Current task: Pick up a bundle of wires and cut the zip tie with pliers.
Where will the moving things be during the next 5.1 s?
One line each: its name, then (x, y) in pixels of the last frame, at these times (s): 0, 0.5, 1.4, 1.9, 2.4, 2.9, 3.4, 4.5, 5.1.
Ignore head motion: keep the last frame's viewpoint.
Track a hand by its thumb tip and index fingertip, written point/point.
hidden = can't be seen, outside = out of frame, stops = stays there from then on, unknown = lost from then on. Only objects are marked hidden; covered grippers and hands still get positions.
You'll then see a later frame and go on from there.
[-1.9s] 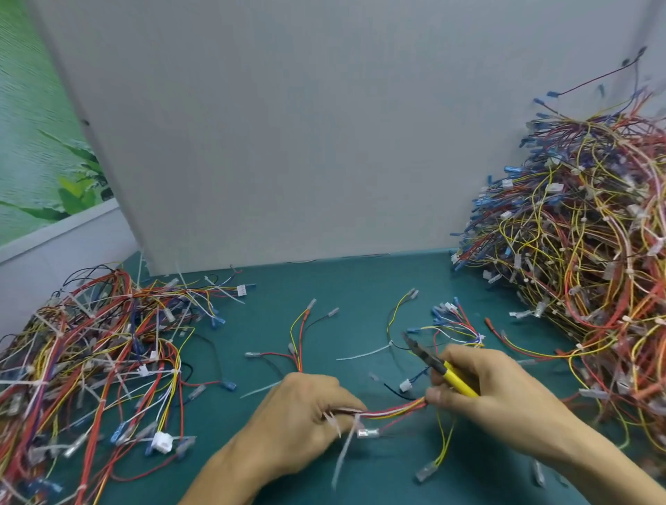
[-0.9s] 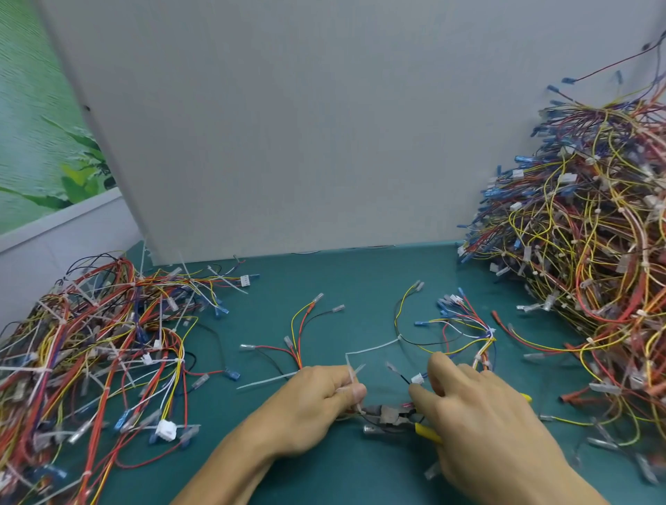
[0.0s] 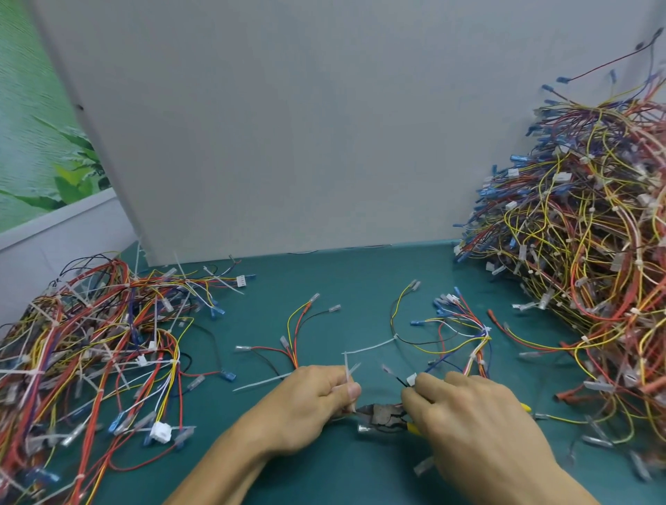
yellow-handled cutting pliers: (414, 425) (425, 423) (338, 372) (356, 381) (378, 363) (392, 446) (367, 451) (349, 437) (407, 327)
red and yellow wire bundle: (355, 410) (356, 415) (376, 445) (384, 446) (395, 455) (377, 468) (471, 421) (470, 421) (405, 455)
bunch of white zip tie offcuts: (353, 370) (294, 356) (278, 359) (298, 382) (310, 380) (298, 392) (301, 383) (299, 379) (289, 329)
left hand: (359, 383)/(346, 409) (310, 350)/(314, 369) (311, 382)/(288, 392) (321, 387)/(344, 374) (324, 381)/(307, 411) (319, 412)/(327, 418) (321, 401)/(318, 415) (319, 400)/(312, 411) (311, 341)/(318, 337)
right hand: (462, 446)/(446, 432) (436, 457)/(439, 426) (316, 387)/(332, 371) (324, 405)/(326, 399) (363, 389)/(362, 366) (383, 435)/(386, 420) (348, 452)/(371, 433) outside/(388, 444) (417, 328)/(416, 320)

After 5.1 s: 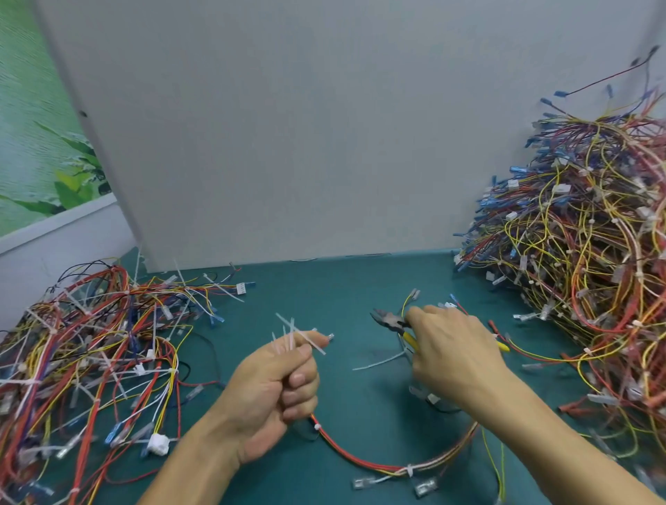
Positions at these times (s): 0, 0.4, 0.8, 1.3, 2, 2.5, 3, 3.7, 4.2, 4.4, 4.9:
yellow-handled cutting pliers: (409, 337) (397, 346) (397, 358) (404, 344) (412, 398) (415, 408) (414, 406) (483, 351) (490, 349) (482, 359) (486, 358)
red and yellow wire bundle: (409, 470) (403, 474) (425, 488) (412, 485) (359, 499) (357, 502) outside outside (394, 446) (374, 429) (346, 438)
bunch of white zip tie offcuts: (291, 338) (290, 341) (310, 359) (334, 381) (332, 365) (338, 375) (339, 373) (335, 390) outside outside (354, 494)
left hand: (313, 351)/(320, 347) (316, 356)/(309, 373) (335, 359)/(356, 352) (362, 377)/(356, 394) (350, 367)/(347, 380) (354, 375)/(352, 387) (354, 376)/(351, 388) (332, 435)/(336, 440) (370, 501)/(360, 504) outside/(381, 476) (291, 378)/(249, 395)
right hand: (419, 338)/(418, 330) (401, 345)/(395, 339) (377, 376)/(370, 364) (374, 344)/(369, 340) (419, 398)/(411, 391) (424, 402)/(412, 397) (415, 398)/(412, 394) (456, 350)/(499, 360) (466, 341)/(470, 346) (456, 350)/(462, 349) (452, 349)/(463, 359)

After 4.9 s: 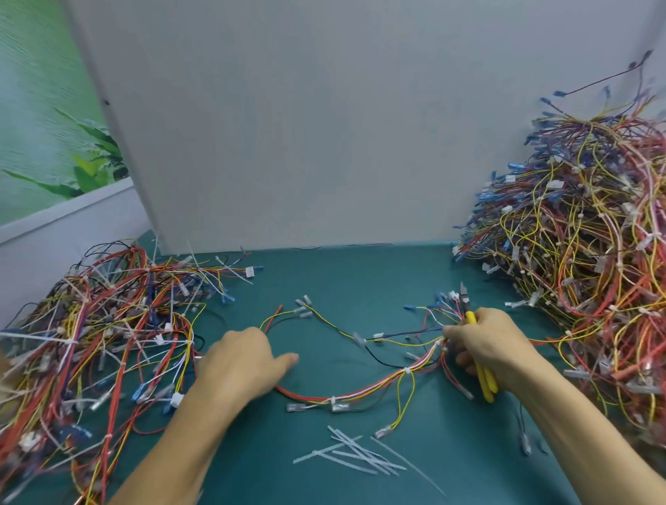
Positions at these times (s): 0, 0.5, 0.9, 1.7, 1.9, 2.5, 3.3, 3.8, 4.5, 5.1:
yellow-handled cutting pliers: (476, 338) (475, 327) (474, 319) (484, 305) (482, 307) (465, 316) (400, 338) (427, 322) (542, 217) outside
red and yellow wire bundle: (346, 398) (353, 358) (354, 375) (363, 368) (362, 372) (380, 346) (371, 330) (390, 357) (453, 276) (658, 150)
left hand: (297, 350)/(259, 364) (274, 314)/(257, 292) (283, 346)/(290, 326) (299, 317)/(285, 294) (302, 319)/(289, 296) (376, 357)/(374, 330) (366, 345)/(383, 330) (371, 359)/(369, 323) (359, 360)/(351, 330) (355, 386)/(348, 364)
right hand: (444, 330)/(455, 339) (448, 314)/(457, 297) (450, 296)/(448, 299) (462, 284)/(459, 279) (460, 285)/(454, 281) (436, 294)/(434, 291) (371, 324)/(379, 353) (411, 319)/(416, 325) (511, 202)/(505, 218) outside

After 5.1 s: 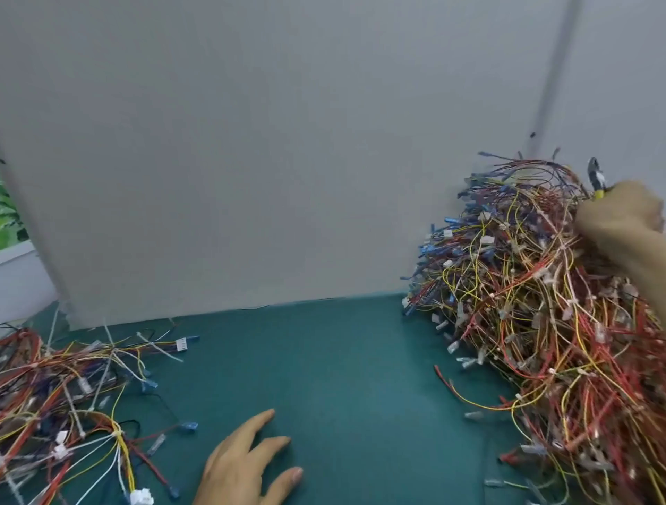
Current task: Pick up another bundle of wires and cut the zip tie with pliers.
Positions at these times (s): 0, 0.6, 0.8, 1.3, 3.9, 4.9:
yellow-handled cutting pliers: (599, 192) (452, 256) (350, 426) (341, 470) (378, 406) (413, 408)
red and yellow wire bundle: hidden hidden hidden hidden (261, 267) (261, 416)
left hand: (302, 493)/(294, 459) (302, 457)/(293, 422) (264, 427)/(258, 402) (118, 399)/(114, 388) (231, 237)/(234, 240) (332, 492)/(323, 482)
right hand: (587, 215)/(597, 217) (427, 294)/(438, 277) (328, 417)/(338, 403) (324, 434)/(342, 458) (352, 399)/(370, 418) (386, 363)/(393, 370)

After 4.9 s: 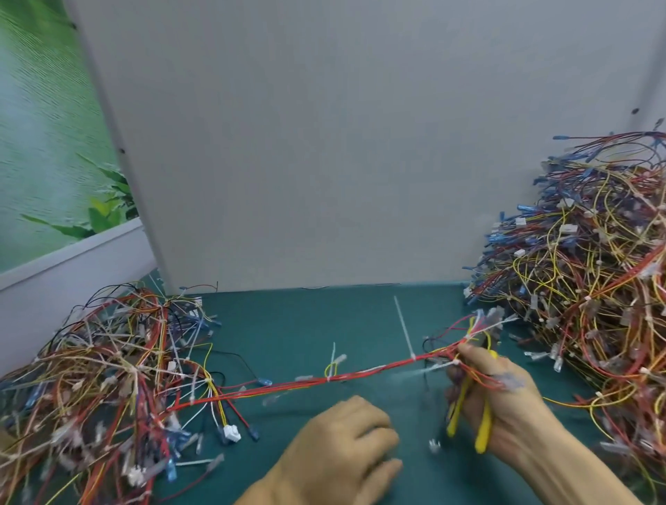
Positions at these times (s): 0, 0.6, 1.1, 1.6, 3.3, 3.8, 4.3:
yellow-handled cutting pliers: (479, 390) hidden hidden (503, 401) hidden hidden (525, 402)
red and yellow wire bundle: (329, 379) hidden hidden (375, 360) hidden hidden (406, 366)

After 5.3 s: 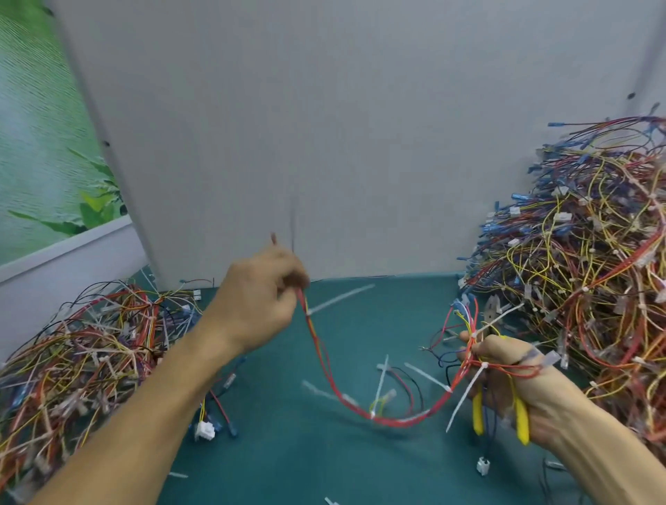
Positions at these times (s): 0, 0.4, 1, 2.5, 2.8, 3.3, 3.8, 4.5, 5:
yellow-handled cutting pliers: (496, 380) (491, 384) (466, 381) (430, 311) (455, 367) (476, 341) (469, 352) (457, 337) (437, 332)
red and yellow wire bundle: (380, 420) (382, 453) (343, 453) (321, 421) (327, 425) (329, 431) (321, 429) (312, 416) (311, 392)
left hand: (290, 290)/(305, 289) (291, 360)/(281, 319) (224, 356)/(222, 364) (243, 370)/(240, 362) (245, 370)/(239, 362) (249, 368)/(228, 352) (434, 406)/(415, 381) (392, 390)/(407, 382) (389, 398)/(411, 409)
right hand: (463, 346)/(454, 337) (454, 358)/(445, 352) (430, 381)/(429, 377) (404, 304)/(423, 322) (441, 369)/(450, 371) (453, 333)/(460, 340) (430, 340)/(434, 336) (414, 300)/(423, 310) (406, 331)/(407, 324)

